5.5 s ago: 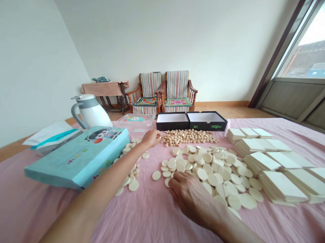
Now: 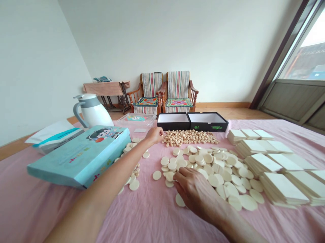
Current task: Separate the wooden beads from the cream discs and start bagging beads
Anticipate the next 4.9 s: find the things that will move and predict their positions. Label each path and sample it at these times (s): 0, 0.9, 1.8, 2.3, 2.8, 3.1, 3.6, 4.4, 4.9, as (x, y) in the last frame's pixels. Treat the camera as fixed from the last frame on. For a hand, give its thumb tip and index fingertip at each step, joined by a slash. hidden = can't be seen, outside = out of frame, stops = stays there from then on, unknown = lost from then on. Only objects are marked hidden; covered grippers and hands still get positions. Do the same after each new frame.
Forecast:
left hand: (162, 136)/(163, 136) (145, 144)/(149, 144) (147, 135)/(151, 135) (149, 139)/(152, 139) (151, 133)/(154, 131) (142, 140)/(145, 139) (144, 141)/(146, 141) (146, 141)/(149, 140) (143, 145)/(146, 146)
right hand: (179, 182)/(180, 190) (178, 184)/(179, 192) (178, 185)/(178, 192) (179, 183)/(179, 191) (179, 176)/(177, 176) (187, 164)/(191, 151) (189, 163)/(192, 154) (187, 164)/(190, 156) (187, 165)/(189, 157)

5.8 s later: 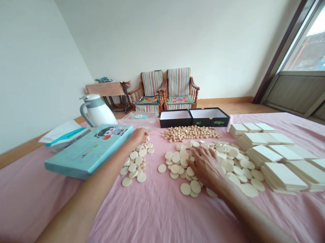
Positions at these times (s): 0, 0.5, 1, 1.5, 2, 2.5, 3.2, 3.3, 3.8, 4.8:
wooden bead: hidden hidden hidden (148, 142) (162, 126) hidden hidden hidden hidden hidden
left hand: (146, 137)/(149, 136) (147, 140)/(150, 139) (158, 126)/(161, 125) (145, 144)/(149, 143) (159, 128)/(160, 125) (146, 145)/(149, 143) (135, 151)/(139, 149) (132, 150)/(137, 148) (138, 158)/(145, 157) (158, 197)/(157, 200)
right hand: (189, 158)/(191, 152) (189, 158)/(190, 151) (189, 159)/(190, 151) (189, 159)/(189, 152) (190, 160)/(190, 151) (189, 160)/(189, 151) (148, 169)/(145, 170) (143, 167)/(141, 169) (146, 166)/(146, 168) (159, 145)/(157, 146)

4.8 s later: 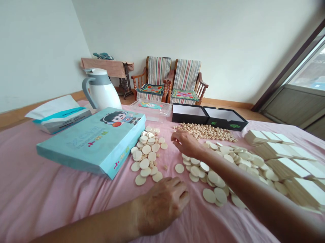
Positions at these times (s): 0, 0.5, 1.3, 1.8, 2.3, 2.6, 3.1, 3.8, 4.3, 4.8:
small mixed pile of discs and beads: (148, 155) (148, 155) (148, 155) (148, 155) (148, 155) (148, 155) (148, 155) (155, 159) (164, 161) (163, 161)
wooden bead: hidden hidden (162, 170) (176, 146) (173, 130) hidden hidden hidden hidden hidden
left hand: (183, 202)/(182, 206) (184, 206)/(179, 203) (155, 152)/(157, 144) (147, 139)/(139, 125) (157, 148)/(154, 136) (160, 155)/(153, 138) (158, 153)/(150, 135) (165, 148)/(155, 136) (183, 152)/(177, 140) (176, 136)/(174, 134)
right hand: (176, 141)/(173, 142) (161, 143)/(159, 141) (179, 152)/(174, 152) (181, 147)/(177, 147) (178, 131)/(176, 131) (151, 130)/(150, 130) (163, 142)/(163, 141) (209, 166)/(207, 165) stops

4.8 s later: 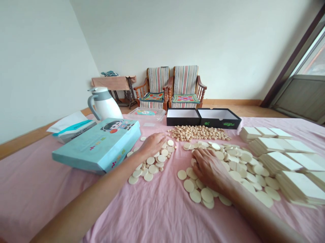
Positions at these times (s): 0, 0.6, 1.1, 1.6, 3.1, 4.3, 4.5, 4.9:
cream disc: hidden hidden hidden hidden hidden (173, 151) (182, 149) hidden
left hand: (165, 139)/(166, 137) (148, 149)/(148, 145) (154, 166)/(153, 150) (151, 148)/(151, 142) (142, 149)/(145, 144) stops

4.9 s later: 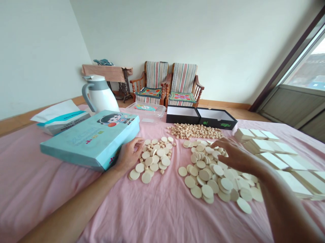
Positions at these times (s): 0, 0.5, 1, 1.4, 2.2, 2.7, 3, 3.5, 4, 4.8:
wooden bead: hidden hidden (172, 146) (185, 126) hidden hidden hidden hidden hidden hidden
wooden bead: hidden hidden hidden hidden (175, 144) (182, 131) hidden hidden hidden hidden
wooden bead: hidden hidden hidden hidden hidden hidden (168, 155) (168, 156) (194, 125) hidden
right hand: (218, 153)/(211, 149) (189, 145)/(181, 146) (176, 145)/(173, 146) (186, 129)/(183, 130) (180, 145)/(177, 144) (184, 134)/(182, 133) (174, 156)/(170, 156) (173, 155)/(171, 156) (195, 127)/(193, 125) (172, 155)/(170, 156)

